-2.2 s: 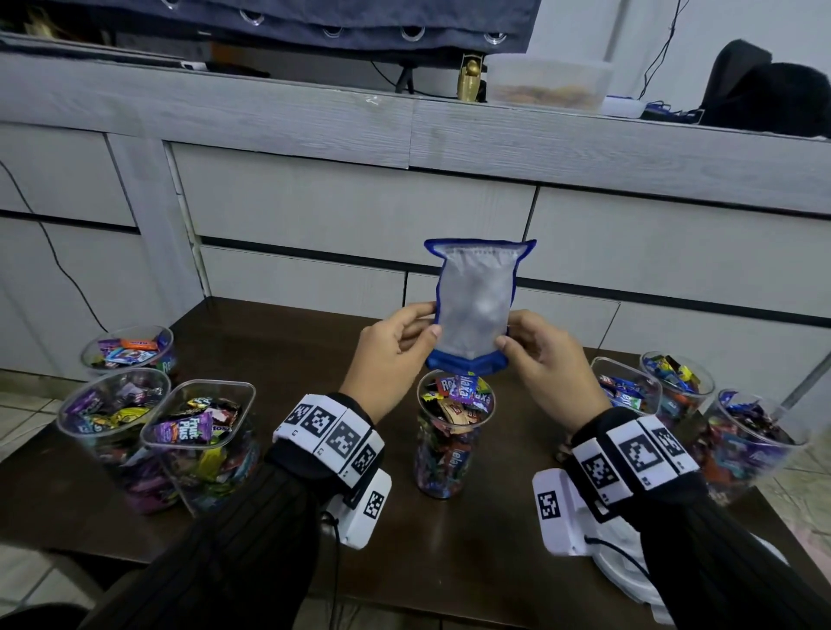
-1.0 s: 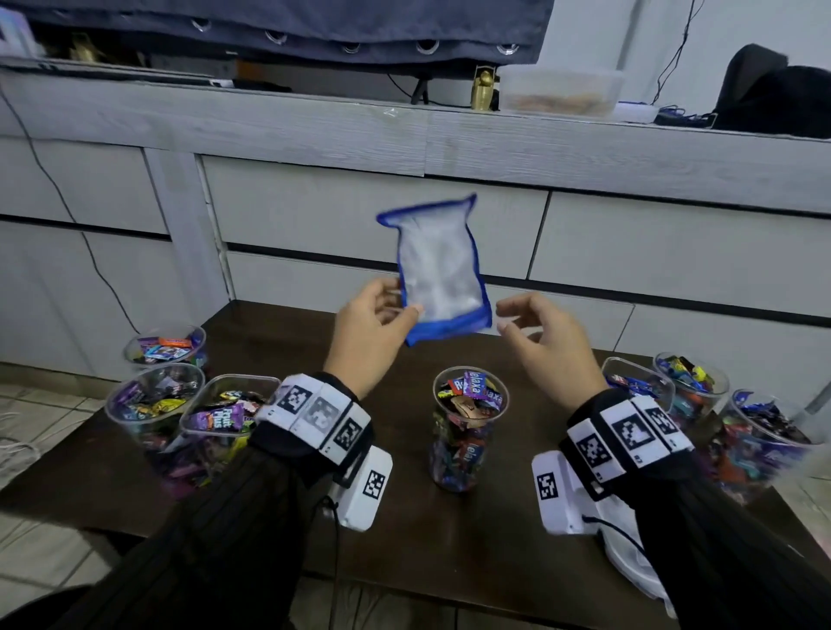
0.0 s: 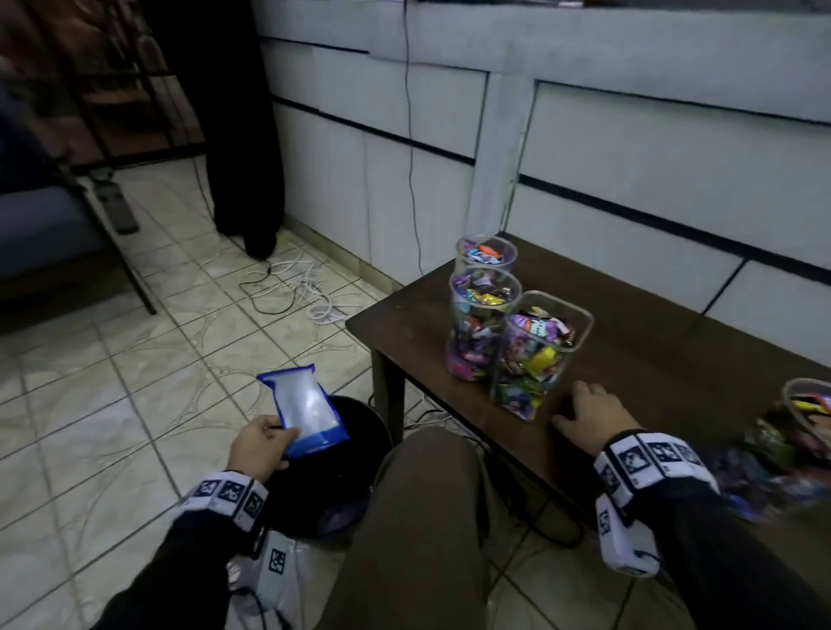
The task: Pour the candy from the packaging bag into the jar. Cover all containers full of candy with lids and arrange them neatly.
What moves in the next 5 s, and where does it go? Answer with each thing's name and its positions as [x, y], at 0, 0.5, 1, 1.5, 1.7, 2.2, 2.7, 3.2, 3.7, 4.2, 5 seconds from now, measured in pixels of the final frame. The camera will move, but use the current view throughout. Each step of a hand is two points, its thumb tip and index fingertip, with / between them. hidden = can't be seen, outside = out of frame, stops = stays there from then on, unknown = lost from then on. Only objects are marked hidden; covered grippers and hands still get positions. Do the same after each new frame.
blue-edged clear packaging bag: [304, 409] [316, 467] hidden hidden hidden hidden hidden hidden hidden hidden hidden
round clear candy jar: [776, 455] [776, 455] [776, 455] [776, 455] [776, 455] [800, 458] [799, 462] [778, 475] [800, 473] [805, 469] [814, 465]
left hand: [293, 431]/[283, 427] [311, 454]/[303, 471] [358, 314]/[368, 303] outside/[789, 320] outside/[775, 341] outside outside/[830, 398] [824, 491]/[826, 391] outside [830, 484]/[817, 381] outside/[828, 381]
right hand: [553, 415]/[572, 394] [552, 415]/[574, 389] [565, 399]/[584, 383] outside outside outside outside [797, 415]/outside [785, 429]/[830, 366] [804, 457]/outside outside

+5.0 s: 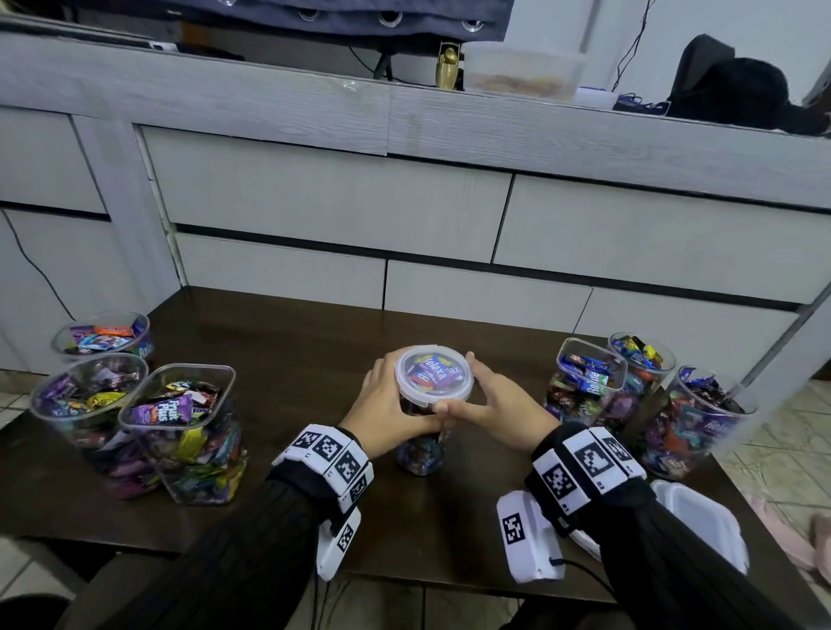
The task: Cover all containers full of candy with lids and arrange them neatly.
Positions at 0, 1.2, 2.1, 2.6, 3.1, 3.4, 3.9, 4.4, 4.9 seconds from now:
round clear candy jar: [426, 420] [470, 355] [481, 348] stops
round clear snap lid: [434, 373] [475, 309] [487, 314] stops
square clear candy container: [583, 384] [583, 384] [552, 410] [430, 432] [437, 435] [438, 436] [435, 434] [428, 440] [416, 450]
square clear snap lid: [701, 521] [701, 521] [701, 521] [701, 521] [701, 521] [700, 531] [690, 467] [434, 385] [409, 395]
left hand: [450, 419]/[424, 348] [411, 470]/[397, 416] [412, 470]/[399, 417] [436, 468]/[430, 370] [437, 466]/[429, 386] [437, 467]/[428, 388] [435, 465]/[427, 387] [435, 459]/[425, 374] [439, 454]/[443, 402]
right hand: [434, 406]/[454, 359] [477, 338]/[476, 307] [528, 396]/[559, 351] [401, 434]/[420, 361] [602, 451]/[623, 424] [649, 538]/[671, 463] [645, 492]/[665, 415] [398, 407]/[415, 338] [387, 400]/[415, 347]

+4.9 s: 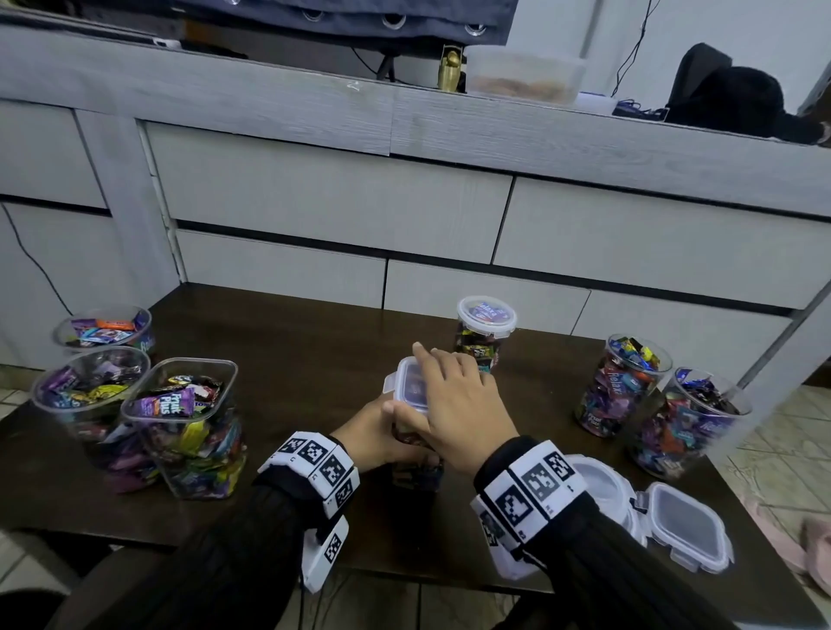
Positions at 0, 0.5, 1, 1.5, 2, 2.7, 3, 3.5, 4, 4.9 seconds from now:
square clear candy container: [418, 444] [422, 439] [430, 434] [432, 432] [429, 434] [441, 432] [437, 435] [436, 438] [545, 400] [552, 359]
square clear snap lid: [415, 386] [426, 389] [438, 385] [445, 384] [437, 384] [453, 384] [448, 389] [441, 395] [553, 354] [562, 326]
left hand: [438, 451]/[443, 399] [438, 456]/[437, 397] [444, 457]/[442, 391] [437, 453]/[423, 373] [450, 459]/[430, 377] [441, 458]/[416, 387] [450, 466]/[443, 385] [449, 476]/[441, 392] [415, 483]/[403, 427] [415, 483]/[402, 426]
right hand: [388, 396]/[416, 344] [416, 431]/[417, 359] [428, 431]/[450, 384] [434, 407]/[459, 375] [431, 417]/[437, 346] [472, 416]/[436, 372] [440, 437]/[431, 387] [424, 439]/[411, 370] [545, 390]/[553, 346] [651, 406]/[719, 373]

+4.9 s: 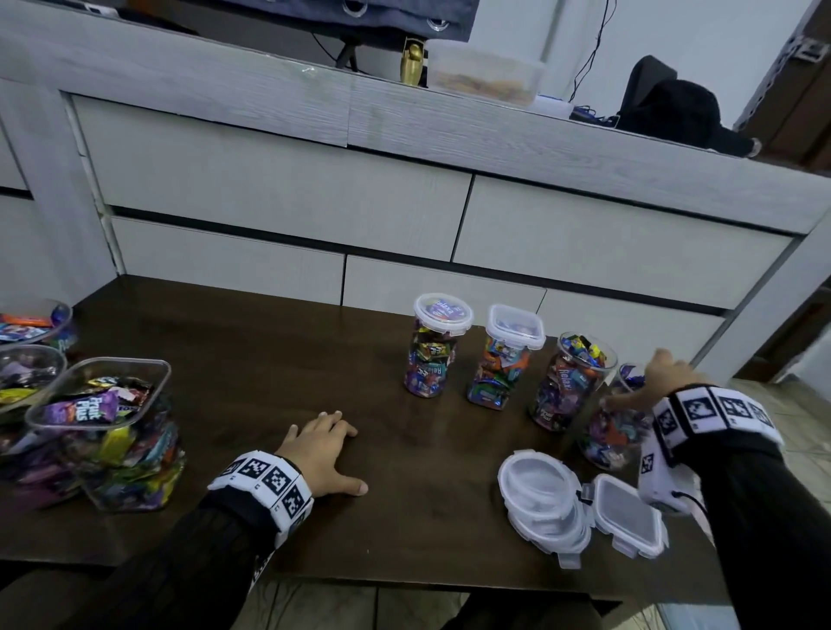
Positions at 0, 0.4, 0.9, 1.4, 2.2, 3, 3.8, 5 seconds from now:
wide round clear candy jar: [621, 418] [628, 414] [513, 390] [400, 429] [400, 430] [386, 415] [383, 424] [382, 425]
wide round clear snap lid: [536, 483] [536, 483] [536, 483] [533, 482] [528, 481] [405, 382] [391, 389] [390, 394]
left hand: [368, 484]/[357, 426] [367, 483]/[356, 425] [376, 477]/[360, 418] [401, 471]/[399, 369] [402, 462]/[388, 381] [402, 467]/[391, 373] [400, 461]/[374, 353] [399, 459]/[387, 380]
right hand: [598, 401]/[659, 369] [617, 406]/[675, 373] [504, 378]/[539, 302] [389, 436]/[411, 345] [502, 492]/[528, 451] [380, 409]/[398, 343] [366, 431]/[375, 370] [394, 446]/[396, 372]

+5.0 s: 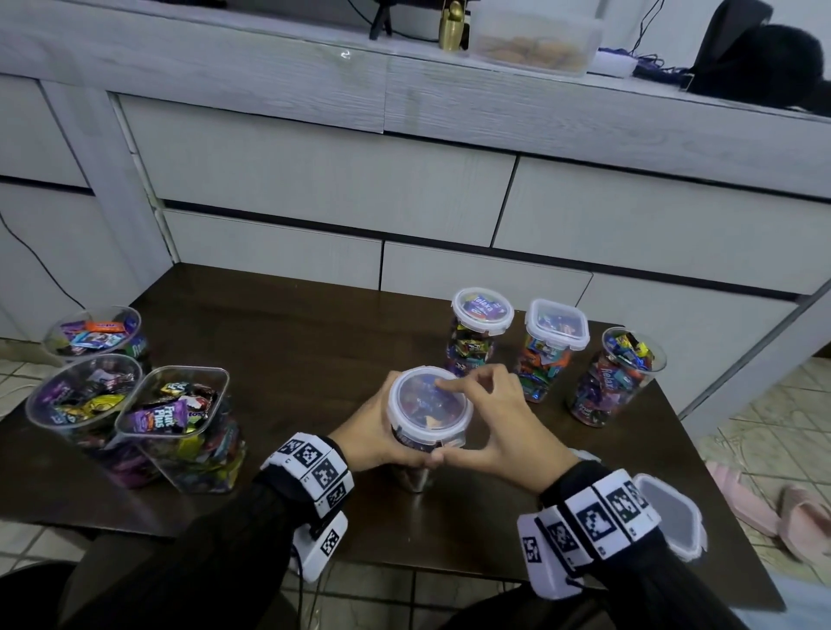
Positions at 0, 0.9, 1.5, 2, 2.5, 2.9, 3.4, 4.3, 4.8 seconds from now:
wide round clear candy jar: [422, 439] [432, 433] [441, 430] [507, 393] [518, 384] stops
wide round clear snap lid: [430, 405] [438, 399] [448, 402] [517, 360] [526, 354] stops
round clear candy jar: [614, 377] [614, 377] [614, 377] [614, 377] [614, 377] [610, 378] [603, 382] [425, 431] [419, 428]
left hand: [438, 464]/[426, 382] [425, 449]/[425, 378] [447, 456]/[444, 381] [401, 453]/[396, 408] [401, 455]/[394, 409] [401, 455]/[394, 409] [397, 440]/[393, 406] [440, 470]/[439, 391] [430, 467]/[425, 393]
right hand: [433, 458]/[436, 382] [475, 430]/[453, 391] [439, 446]/[436, 390] [500, 394]/[500, 343] [585, 337]/[633, 303] [601, 363]/[663, 331] [596, 381]/[648, 298] [477, 414]/[497, 408] [538, 485]/[564, 437]

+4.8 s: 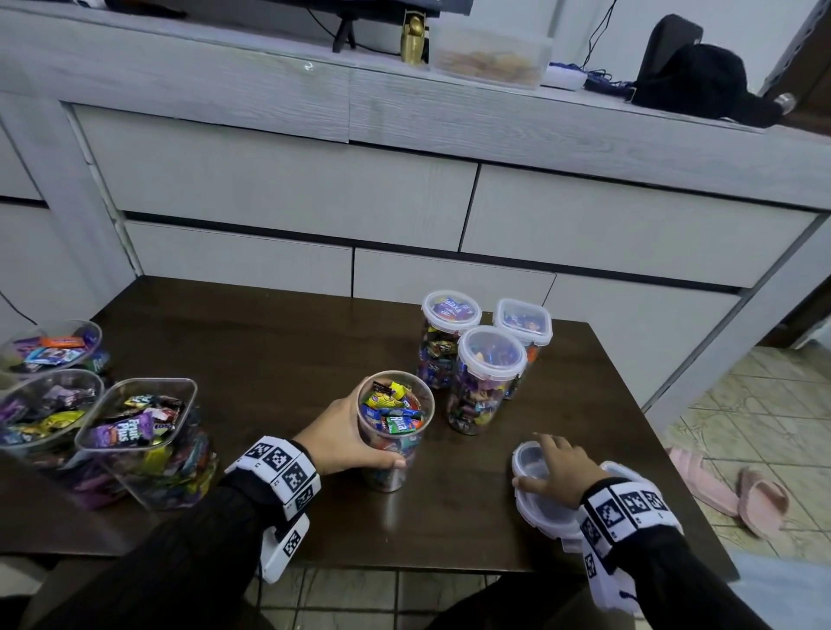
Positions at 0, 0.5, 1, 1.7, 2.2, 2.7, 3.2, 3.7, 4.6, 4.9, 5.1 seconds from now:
round clear candy jar: [392, 429] [392, 429] [382, 438] [383, 440] [398, 434] [399, 439] [394, 437] [410, 454] [548, 407] [551, 396] [558, 397]
round clear snap lid: [539, 466] [556, 357] [385, 402] [386, 402] [404, 400] [403, 405] [399, 401] [414, 421] [565, 371] [569, 360] [577, 361]
left hand: [404, 466]/[398, 395] [403, 466]/[396, 396] [406, 459]/[403, 394] [401, 461]/[398, 392] [391, 458]/[391, 386] [398, 462]/[401, 388] [394, 462]/[408, 395] [421, 485]/[420, 404] [390, 482]/[393, 433] [388, 484]/[392, 434] [390, 467]/[395, 427]
right hand: [510, 478]/[534, 431] [522, 379]/[544, 320] [365, 435]/[369, 363] [373, 444]/[370, 378] [413, 438]/[410, 369] [438, 432]/[416, 381] [410, 440]/[398, 378] [393, 462]/[404, 374] [546, 397]/[577, 358] [543, 382]/[589, 340] [558, 376]/[621, 339]

